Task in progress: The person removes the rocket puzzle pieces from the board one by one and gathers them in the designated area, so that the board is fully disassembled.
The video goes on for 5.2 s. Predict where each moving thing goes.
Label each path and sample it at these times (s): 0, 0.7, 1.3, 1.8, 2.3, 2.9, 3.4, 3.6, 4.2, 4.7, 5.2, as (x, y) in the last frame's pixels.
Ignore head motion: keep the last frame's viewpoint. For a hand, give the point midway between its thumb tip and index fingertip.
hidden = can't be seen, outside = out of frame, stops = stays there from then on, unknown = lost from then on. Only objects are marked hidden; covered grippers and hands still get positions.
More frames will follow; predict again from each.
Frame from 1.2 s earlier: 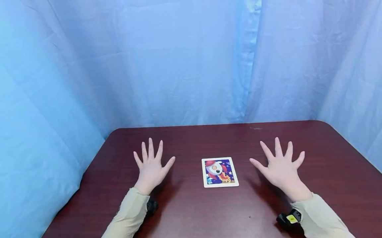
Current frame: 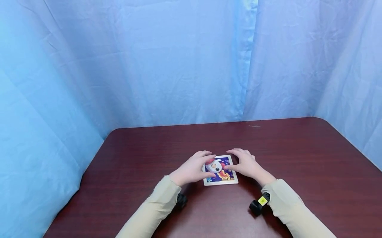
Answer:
purple corner puzzle piece: (224, 161) (224, 161) (224, 161) (225, 161) (224, 161) (225, 160) (226, 160) (227, 160) (230, 158) (244, 157) (265, 155)
left hand: (218, 165) (220, 173) stops
right hand: (228, 159) (228, 163) (227, 162) (227, 162) (228, 162) (229, 161) (230, 160) (230, 159) (234, 156) (247, 153) (267, 152)

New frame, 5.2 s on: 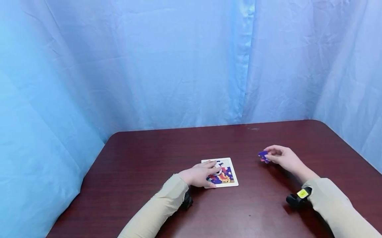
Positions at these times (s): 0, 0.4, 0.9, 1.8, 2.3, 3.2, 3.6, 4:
purple corner puzzle piece: (264, 157) (284, 156) (289, 159) (287, 162) stops
right hand: (266, 153) (287, 152) (291, 156) (290, 160) (290, 161) (271, 156) (249, 160) (232, 164)

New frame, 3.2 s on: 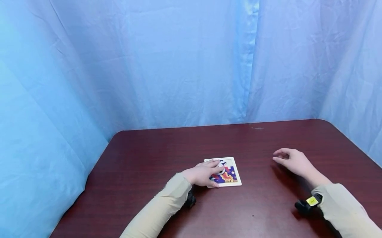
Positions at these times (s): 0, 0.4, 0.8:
right hand: (275, 156) (252, 160) (235, 164)

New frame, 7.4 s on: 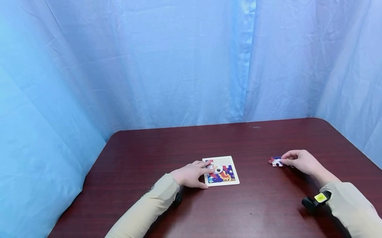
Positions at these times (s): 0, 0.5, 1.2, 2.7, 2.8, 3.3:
right hand: (282, 161) (282, 162) (284, 162) (260, 159) (253, 160) (229, 165)

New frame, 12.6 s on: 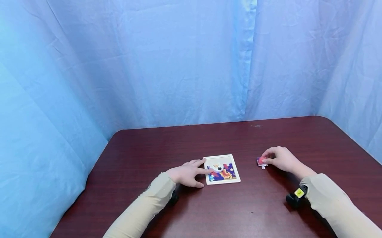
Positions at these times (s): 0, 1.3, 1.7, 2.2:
right hand: (264, 160) (262, 160) (257, 159) (249, 161)

